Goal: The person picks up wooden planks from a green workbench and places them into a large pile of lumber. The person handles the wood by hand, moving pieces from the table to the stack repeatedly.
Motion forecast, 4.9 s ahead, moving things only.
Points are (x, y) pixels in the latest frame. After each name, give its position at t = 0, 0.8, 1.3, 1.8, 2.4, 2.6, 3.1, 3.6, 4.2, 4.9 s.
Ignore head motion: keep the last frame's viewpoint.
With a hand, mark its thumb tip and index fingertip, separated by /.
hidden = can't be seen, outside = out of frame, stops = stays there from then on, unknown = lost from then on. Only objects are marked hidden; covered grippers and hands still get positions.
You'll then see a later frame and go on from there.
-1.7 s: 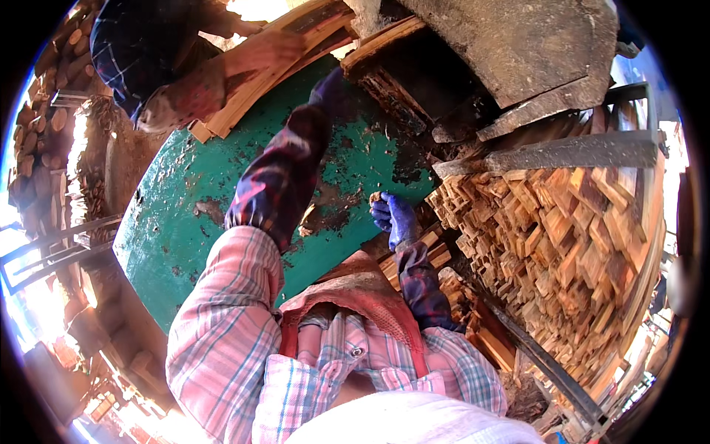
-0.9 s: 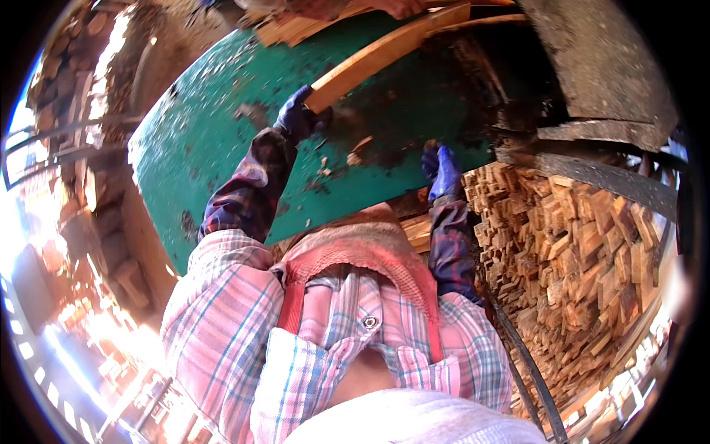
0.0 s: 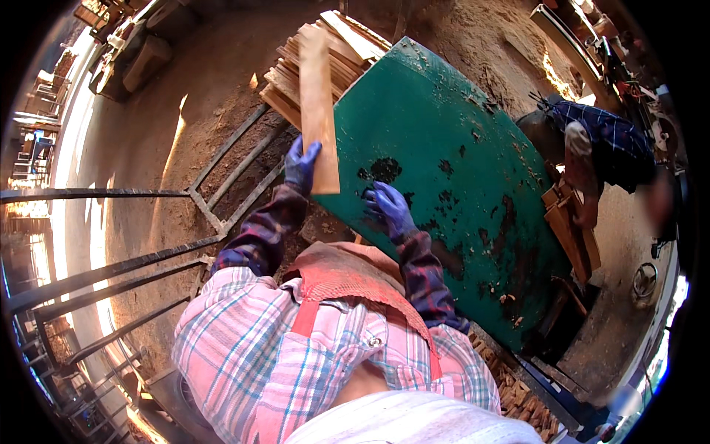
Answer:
orange grained wooden plank: hidden hidden hidden hidden hidden hidden (580, 267) (574, 263) (573, 263) (544, 246)
left hand: (318, 143)/(317, 135) (455, 116)/(453, 123) (496, 245)/(492, 245) (509, 305)/(508, 306) (489, 224)/(490, 218) (464, 150)/(461, 133) (571, 254)/(568, 256) (569, 242)/(567, 240) (559, 243)/(561, 240) (502, 217)/(493, 225)
right hand: (380, 193)/(375, 186) (439, 225)/(437, 213) (495, 278)/(492, 273) (517, 307)/(517, 300) (516, 312)/(515, 307) (521, 305)/(521, 301) (523, 306)/(521, 301) (518, 301)/(518, 300) (517, 299)/(518, 298) (514, 267)/(512, 263)

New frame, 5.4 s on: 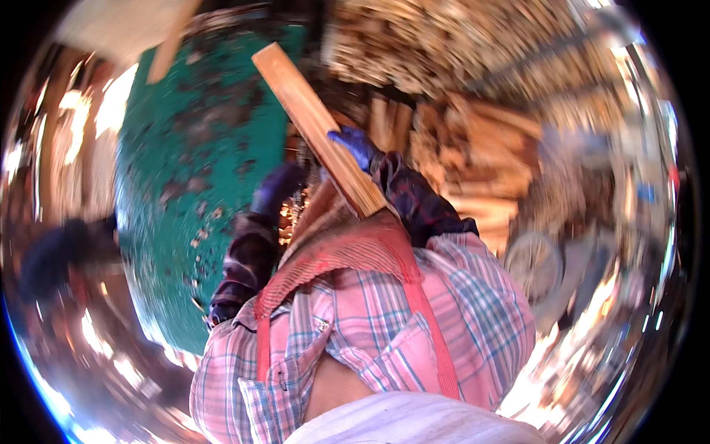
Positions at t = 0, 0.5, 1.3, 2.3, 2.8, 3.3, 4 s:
orange grained wooden plank: (318, 129) (525, 161) hidden hidden hidden hidden hidden
pale narrow wooden plank: (172, 42) (172, 42) (146, 36) (143, 151) (201, 161) (163, 253) (107, 178)
left hand: (291, 177)/(299, 168) (276, 163)/(284, 162) (145, 95)/(130, 95) (157, 189)/(150, 182) (225, 171)/(233, 171) (188, 299)/(184, 296) (134, 66)/(129, 75)
right hand: (331, 133)/(331, 138) (526, 160)/(520, 160) (334, 86)/(333, 77) (286, 115)/(287, 104) (226, 125)/(233, 108) (213, 162)/(213, 149) (300, 72)/(303, 70)

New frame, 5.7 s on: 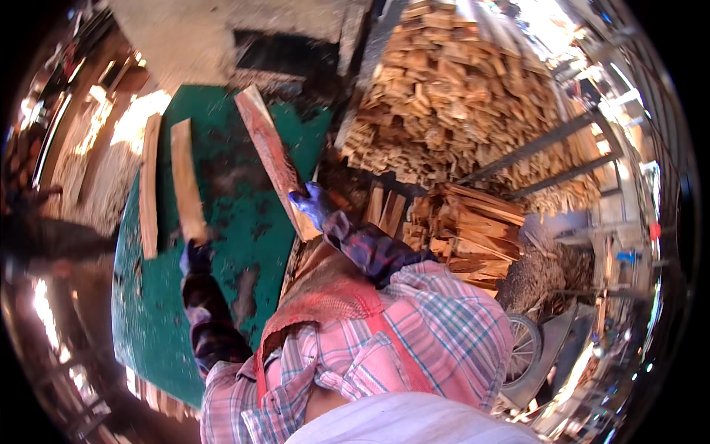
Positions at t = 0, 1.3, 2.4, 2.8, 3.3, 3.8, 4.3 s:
tan wooden plank: (188, 183) (170, 177) (170, 177) (170, 177) hidden hidden hidden
golden wooden plank: hidden (268, 52) (268, 52) (268, 52) (268, 52) (268, 52) (258, 68)
left hand: (191, 246)/(199, 242) (256, 222)/(241, 218) (275, 236)/(245, 224) (274, 236)/(247, 224) (273, 207)/(257, 199) (246, 94)/(251, 100) (237, 97)/(237, 102)
right hand: (292, 197)/(299, 196) (402, 135)/(407, 125) (377, 220)/(379, 227) (379, 222)/(381, 229) (378, 235)/(379, 241) (387, 213)/(383, 219) (391, 210)/(390, 216)

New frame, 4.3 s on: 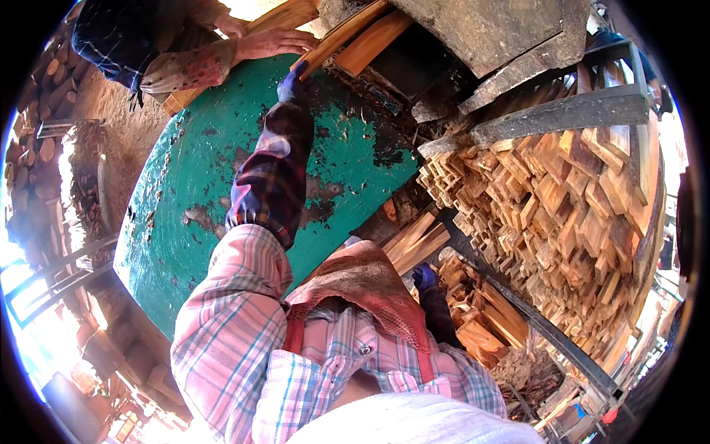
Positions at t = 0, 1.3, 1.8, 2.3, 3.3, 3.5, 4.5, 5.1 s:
golden wooden plank: (338, 38) (327, 257) (476, 385) hidden hidden hidden hidden hidden
left hand: (300, 63)/(302, 66) (313, 290)/(318, 299) (328, 278)/(337, 282) (305, 263)/(319, 262) (280, 275)/(265, 245) (276, 272)/(265, 248) (279, 251)/(262, 241) (274, 250)/(262, 242)
right hand: (422, 261)/(417, 264) (342, 276)/(343, 268) (454, 375)/(459, 367) (377, 251)/(380, 243) (389, 272)/(387, 275) (388, 266)/(387, 271) (375, 233)/(375, 238) (376, 239)/(372, 244)

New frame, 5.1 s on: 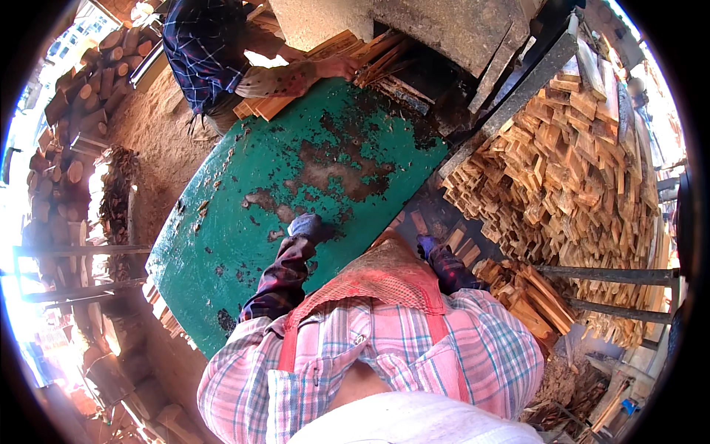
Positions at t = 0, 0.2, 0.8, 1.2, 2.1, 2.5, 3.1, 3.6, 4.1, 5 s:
thin yellowish wooden plank: hidden hidden hidden hidden hidden hidden hidden hidden (407, 54) (401, 74)
right hand: (418, 236)/(415, 242) (414, 238)/(415, 242) (417, 236)/(417, 241) (417, 236)/(417, 241) (419, 238)/(417, 244) (418, 237)/(417, 243) (417, 236)/(415, 243) (418, 237)/(417, 243) (420, 236)/(419, 241) (393, 90)/(392, 97)

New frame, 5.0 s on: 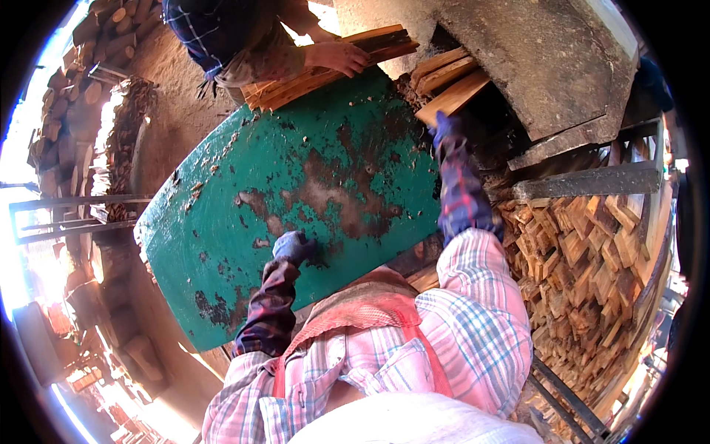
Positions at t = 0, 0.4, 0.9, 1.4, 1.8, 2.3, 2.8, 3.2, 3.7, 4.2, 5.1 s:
thin yellowish wooden plank: (454, 97) (354, 155) (284, 152) (284, 152) (284, 152) (284, 152) (284, 152) (284, 152) (284, 152) hidden hidden
flat orange-brown wooden plank: (444, 71) (444, 71) (444, 71) (433, 77) (442, 96) (374, 198) (309, 293) (320, 300) (343, 289) (345, 299) (198, 303)
rough-edged wooden plank: (450, 77) (450, 77) (450, 77) (441, 83) (448, 103) (379, 209) (324, 300) (400, 297) (446, 334) (447, 379) hidden
left hand: (313, 243)/(303, 247) (313, 217)/(311, 189) (393, 129)/(369, 105) (391, 114)/(378, 104) (407, 139)/(394, 129) (343, 226)/(345, 227) (313, 294)/(330, 297) (303, 296)/(319, 293) (317, 301)/(325, 286) (312, 282)/(325, 288) (235, 300)/(242, 298)
right hand: (438, 110)/(434, 116) (323, 253)/(318, 240) (432, 193)/(428, 193) (429, 194)/(425, 194) (422, 199)/(423, 194) (363, 258)/(371, 248) (319, 284)/(349, 271) (392, 320)/(409, 317) (409, 349)/(419, 353) (427, 360)/(427, 362) (294, 260)/(292, 249)

